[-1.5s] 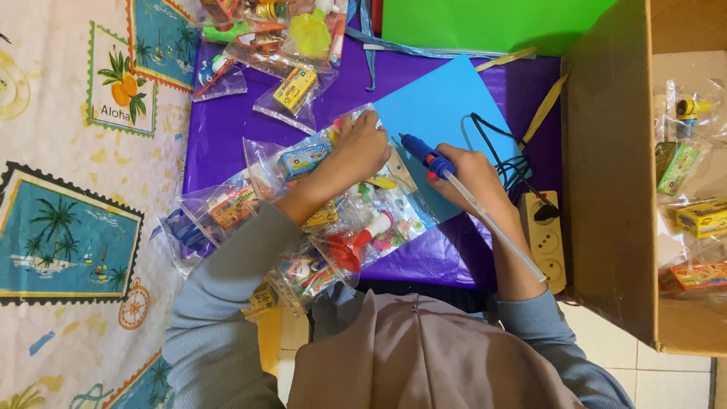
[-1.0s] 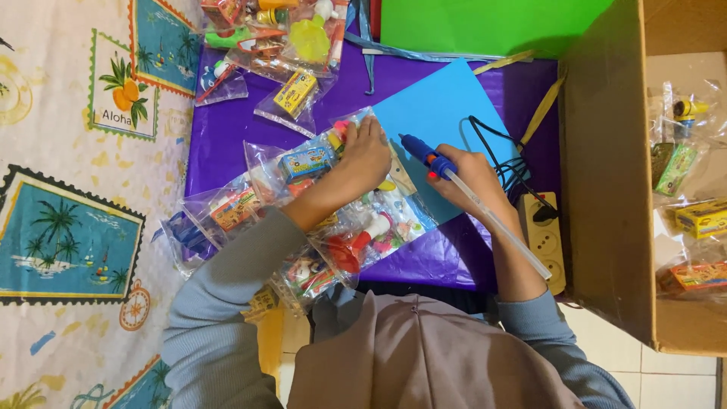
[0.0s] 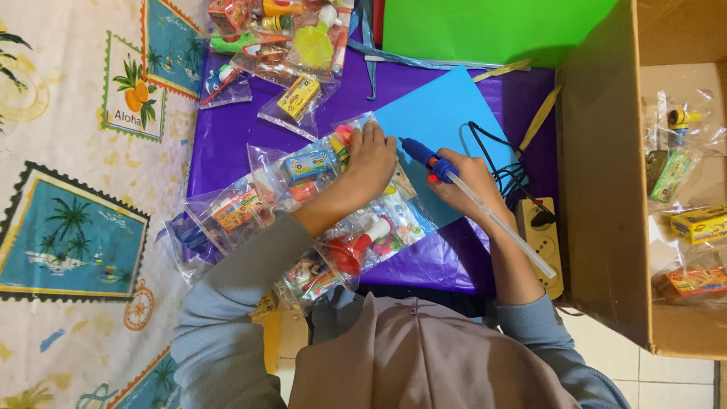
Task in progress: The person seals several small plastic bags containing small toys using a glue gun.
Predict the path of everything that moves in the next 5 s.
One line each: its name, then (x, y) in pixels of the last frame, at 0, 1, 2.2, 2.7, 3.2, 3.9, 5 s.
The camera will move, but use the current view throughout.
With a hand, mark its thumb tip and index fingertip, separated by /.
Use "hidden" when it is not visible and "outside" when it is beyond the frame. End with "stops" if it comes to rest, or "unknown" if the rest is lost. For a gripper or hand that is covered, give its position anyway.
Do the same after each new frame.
blue hot glue gun: (431, 160) (430, 162) (426, 165) (426, 166) (421, 168) (416, 169) (417, 163)
right hand: (433, 179)/(433, 166) (433, 177)/(433, 171) (429, 181)/(432, 175) (429, 184)/(432, 175) (426, 187)/(428, 177) (419, 191)/(420, 175) (417, 177)/(426, 179)

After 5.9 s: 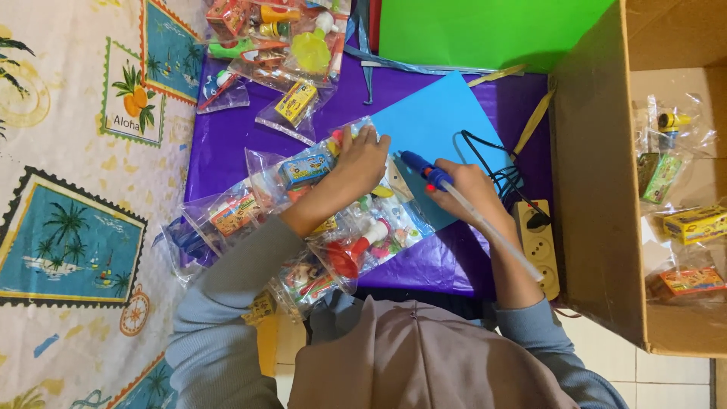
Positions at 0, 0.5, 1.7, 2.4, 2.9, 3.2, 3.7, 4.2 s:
blue hot glue gun: (426, 169) (431, 170) (430, 163) (443, 160) (443, 167) (444, 169) (431, 175) (424, 176)
left hand: (378, 165)/(384, 140) (376, 164)/(386, 151) (385, 161)/(391, 146) (382, 162)/(390, 144) (390, 156)/(390, 141) (388, 151)/(390, 143) stops
right hand: (431, 193)/(433, 178) (432, 191)/(435, 175) (433, 180)/(435, 175) (441, 178)/(449, 180) (443, 186)/(449, 186) (441, 186)/(447, 185) (433, 194)/(437, 188) (428, 194)/(429, 186)

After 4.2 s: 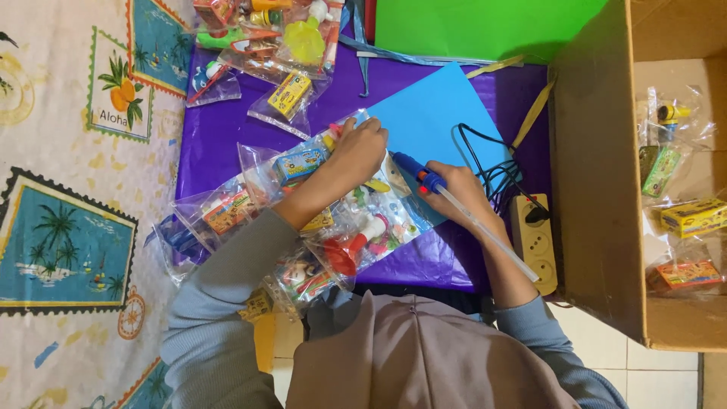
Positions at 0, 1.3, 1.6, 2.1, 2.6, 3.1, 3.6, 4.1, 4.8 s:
blue hot glue gun: (419, 173) (414, 170) (414, 170) (413, 171) (414, 172) (415, 156) (441, 164) stops
left hand: (380, 147)/(381, 141) (380, 147)/(383, 145) (379, 148)/(382, 144) (379, 147)/(382, 144) (375, 147)/(381, 143) (377, 149)/(380, 145) (370, 160)/(381, 152) (372, 162)/(385, 148) (380, 164)/(384, 152)
right hand: (424, 190)/(425, 183) (421, 185)/(424, 181) (419, 184)/(425, 182) (418, 185)/(426, 186) (420, 188)/(427, 190) (416, 174)/(431, 184) (436, 175)/(451, 185) (430, 180)/(446, 187) (431, 181)/(447, 189)

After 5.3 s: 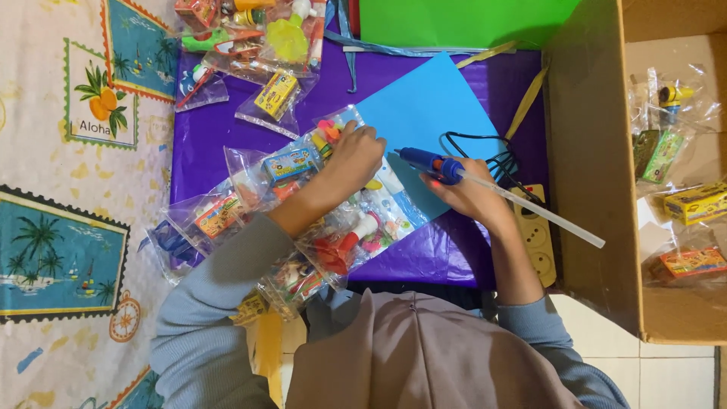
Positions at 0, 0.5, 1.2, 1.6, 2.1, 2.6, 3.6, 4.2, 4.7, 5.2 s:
blue hot glue gun: (433, 165) (420, 167) (414, 168) (410, 184) (407, 187) (418, 179) (422, 182) (449, 180) stops
left hand: (377, 153)/(378, 148) (376, 151)/(381, 145) (373, 154)/(382, 145) (373, 155)/(381, 145) (371, 159)/(382, 151) (372, 161)/(381, 155) (371, 158)/(380, 154) (378, 154)/(382, 144) (374, 149)/(373, 126) (393, 170)/(392, 145)
right hand: (422, 177)/(436, 182) (415, 179)/(430, 188) (412, 180)/(428, 187) (427, 205)/(420, 177) (422, 209)/(417, 182) (423, 196)/(422, 191) (438, 192)/(437, 172) (481, 194)/(469, 171) (472, 197)/(464, 177) (474, 194)/(464, 164)

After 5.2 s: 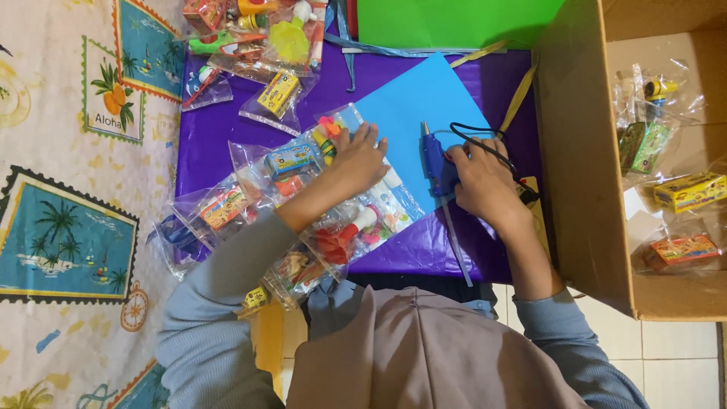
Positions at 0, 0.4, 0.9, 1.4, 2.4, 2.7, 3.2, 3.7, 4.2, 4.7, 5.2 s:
left hand: (387, 165)/(386, 141) (393, 181)/(394, 153) (386, 165)/(399, 148) (388, 145)/(396, 142) (370, 124)/(381, 115) (370, 123)/(379, 114) (371, 139)/(379, 137) (392, 122)/(398, 114) (408, 145)/(411, 147) (415, 216)/(410, 220) (416, 253)/(410, 250)
right hand: (466, 185)/(455, 156) (447, 198)/(432, 163) (415, 164)/(406, 147) (413, 162)/(406, 151) (380, 141)/(382, 140) (383, 136)/(385, 138) (388, 132)/(385, 138) (403, 114)/(400, 115) (420, 150)/(408, 142) (456, 151)/(444, 143) (463, 185)/(447, 151)

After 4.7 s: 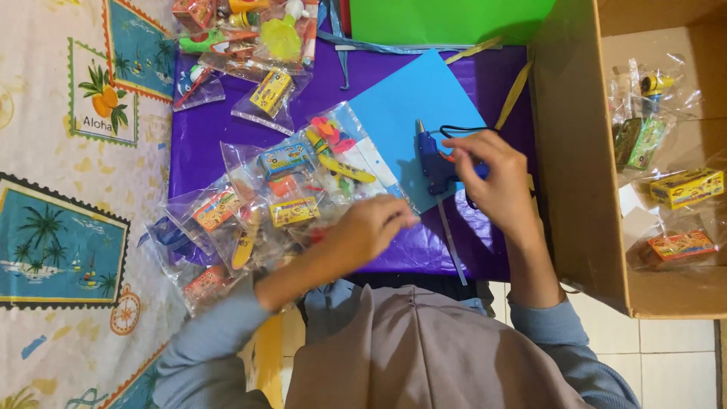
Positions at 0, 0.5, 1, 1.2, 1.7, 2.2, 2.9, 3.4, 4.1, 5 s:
blue hot glue gun: (433, 162) (433, 167) (441, 168) (446, 172) (434, 162) (400, 117) (390, 73) (384, 79) (421, 124) (448, 181)
left hand: (413, 219)/(409, 222) (414, 256)/(409, 252) (420, 259)/(419, 259) (424, 264)/(418, 261) (427, 273)/(430, 267) (346, 162)/(351, 155) (346, 113)/(346, 105) (345, 114)/(351, 110) (365, 157)/(363, 135) (388, 185)/(393, 173)
right hand: (455, 153)/(442, 146) (462, 187)/(446, 153) (447, 201)/(438, 173) (441, 201)/(433, 180) (429, 181)/(429, 184) (400, 135)/(405, 141) (405, 137)/(400, 117) (404, 140)/(390, 119) (427, 159)/(436, 151) (455, 214)/(452, 195)

